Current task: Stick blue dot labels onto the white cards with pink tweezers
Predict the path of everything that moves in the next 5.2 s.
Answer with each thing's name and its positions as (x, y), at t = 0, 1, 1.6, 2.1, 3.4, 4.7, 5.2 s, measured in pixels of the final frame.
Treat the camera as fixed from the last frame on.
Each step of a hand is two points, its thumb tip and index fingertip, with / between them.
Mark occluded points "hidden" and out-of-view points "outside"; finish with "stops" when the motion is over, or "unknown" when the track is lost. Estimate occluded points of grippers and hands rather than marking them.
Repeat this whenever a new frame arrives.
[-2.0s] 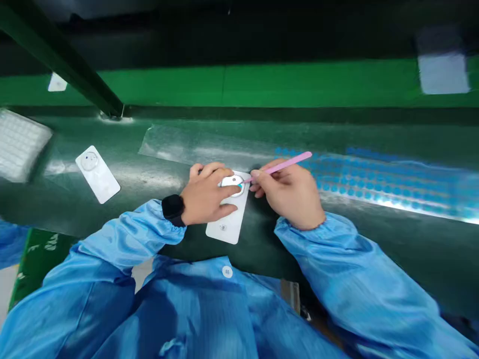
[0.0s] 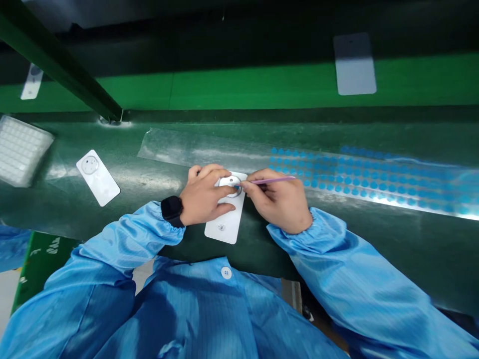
pink tweezers: (269, 181) (271, 178) (298, 152) (301, 149) (297, 153) (325, 136) (322, 132)
white card with round camera ring: (226, 207) (226, 208) (221, 189) (207, 77) (105, 91) stops
white card with round camera ring: (355, 64) (355, 64) (355, 64) (355, 64) (241, 93) (237, 206) (235, 206)
blue dot label: (237, 187) (240, 188) (230, 168) hidden (134, 65) stops
left hand: (232, 207)/(234, 193) (231, 207)/(233, 193) (224, 193)/(224, 173) (221, 68)/(216, 55) (211, 99)/(219, 70) (234, 205)/(236, 186) (233, 202)/(234, 186)
right hand: (243, 181)/(246, 190) (245, 179)/(249, 188) (271, 149)/(276, 156) (282, 145)/(276, 155) (262, 158)/(269, 160) (286, 140)/(298, 146) (286, 137)/(296, 144)

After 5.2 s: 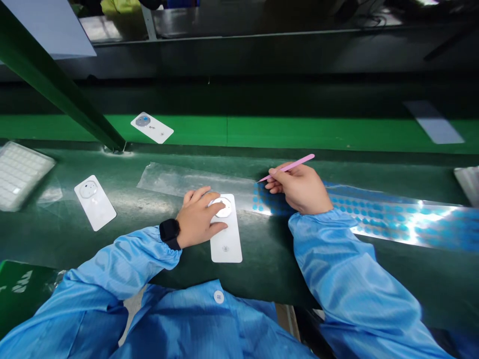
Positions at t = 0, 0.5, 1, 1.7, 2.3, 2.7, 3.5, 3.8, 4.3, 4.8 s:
pink tweezers: (287, 168) (285, 183) (258, 192) (260, 194) (260, 195) (260, 195) (266, 202) stops
blue dot label: hidden (247, 199) (228, 210) stops
right hand: (262, 170)/(270, 176) (257, 180)/(265, 188) (235, 193)/(243, 201) (236, 195)/(243, 203) (237, 197)/(243, 203) (237, 196)/(243, 203) (239, 199)/(246, 207) stops

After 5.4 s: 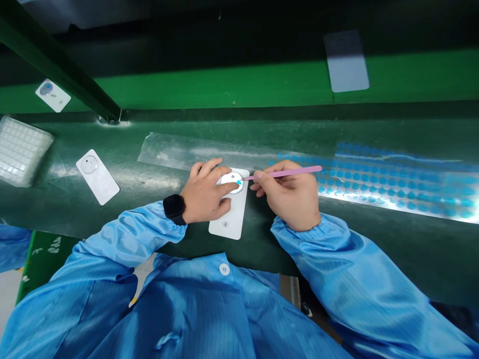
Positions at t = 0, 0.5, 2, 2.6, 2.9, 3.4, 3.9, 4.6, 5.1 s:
pink tweezers: (283, 174) (288, 172) (270, 189) (269, 188) (271, 187) (272, 186) (300, 152) (304, 153) (307, 156)
white card with round camera ring: (228, 203) (233, 204) (231, 205) (232, 206) (232, 205) (232, 206) (226, 182) (192, 135) (173, 120)
clear strip of blue dot labels: (321, 179) (321, 179) (321, 179) (321, 179) (321, 179) (321, 179) (356, 189) (369, 187) (369, 187)
left hand: (225, 198)/(236, 188) (226, 199)/(238, 188) (227, 198)/(233, 189) (227, 198)/(231, 190) (226, 198)/(232, 189) (227, 199)/(232, 189) (221, 183)/(223, 162) (188, 150)/(190, 127) (176, 116)/(178, 109)
right hand: (254, 173)/(261, 180) (257, 171)/(265, 179) (247, 184)/(250, 192) (246, 182)/(250, 191) (246, 182)/(249, 190) (247, 182)/(251, 190) (280, 139)/(284, 152) (280, 148)/(290, 153) (279, 152)/(291, 158)

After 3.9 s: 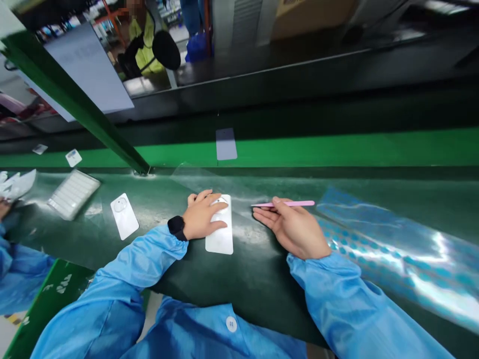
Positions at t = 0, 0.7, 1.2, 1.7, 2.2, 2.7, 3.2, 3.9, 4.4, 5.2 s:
pink tweezers: (283, 204) (288, 206) (290, 208) (302, 215) (299, 214) (299, 216) (300, 220) (263, 206) (276, 210) (270, 203)
white card with round camera ring: (219, 223) (200, 188) (188, 177) (117, 167) stops
white card with round camera ring: (226, 144) (226, 144) (226, 144) (201, 138) (196, 127) (205, 140) (218, 250) (189, 234) (211, 238) (219, 246)
clear strip of blue dot labels: (332, 239) (349, 239) (347, 238) (353, 233) (353, 228) (354, 236) (384, 253) (329, 236) (324, 237) (324, 237)
left hand: (224, 227)/(226, 208) (197, 196)/(200, 179) (189, 171)/(191, 166) (191, 156)/(192, 151) (200, 140)/(195, 135) (184, 138)/(187, 126) (203, 228)/(202, 214) (179, 218)/(181, 214) (202, 226)/(208, 217) (226, 254)/(226, 230)
right hand: (265, 194)/(272, 203) (268, 201)/(276, 205) (268, 204)/(278, 209) (287, 212)/(285, 216) (287, 210)/(288, 218) (276, 211)/(284, 216) (278, 217)/(290, 223) (256, 202)/(256, 208) (250, 208)/(261, 212) (253, 206)/(256, 210)

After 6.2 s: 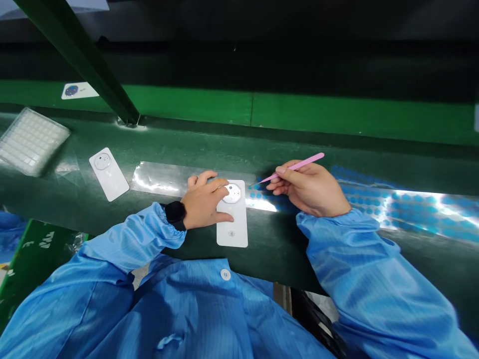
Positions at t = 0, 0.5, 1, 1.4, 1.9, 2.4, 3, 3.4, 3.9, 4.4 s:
pink tweezers: (290, 170) (278, 179) (278, 181) (280, 183) (281, 185) (279, 183) (278, 184) stops
blue dot label: (252, 186) (241, 195) stops
right hand: (267, 167)/(274, 176) (253, 178)/(260, 186) (252, 180)/(258, 189) (253, 181)/(258, 189) (255, 181)/(259, 191) (253, 181)/(258, 189) (252, 182)/(258, 189) (252, 182)/(258, 189) (250, 182)/(257, 191) (250, 186)/(257, 193)

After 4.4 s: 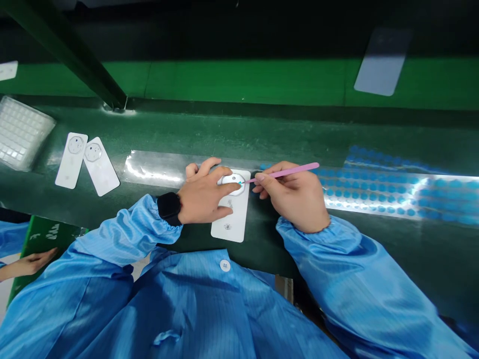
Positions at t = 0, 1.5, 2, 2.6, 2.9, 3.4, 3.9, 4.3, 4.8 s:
pink tweezers: (281, 174) (292, 165) (290, 165) (292, 163) (292, 164) (290, 166) (295, 160) (310, 161) (289, 164)
white card with round camera ring: (231, 204) (245, 210) (245, 212) (250, 177) (217, 70) (165, 51) stops
white card with round camera ring: (382, 62) (382, 62) (382, 62) (382, 62) (382, 62) outside hidden (221, 195) (214, 206)
left hand: (228, 209)/(238, 188) (226, 207)/(231, 184) (226, 208)/(232, 184) (221, 171)/(228, 150) (202, 88)/(200, 81) (281, 71)/(273, 58) (229, 39)/(241, 20) (198, 176)/(199, 163) (209, 190)/(209, 171)
right hand: (251, 174)/(259, 181) (265, 164)/(269, 168) (260, 165)/(268, 168) (269, 161)/(269, 168) (268, 162)/(267, 170) (276, 161)/(268, 171) (273, 162)/(271, 167) (273, 165)/(280, 168) (258, 170)/(270, 172)

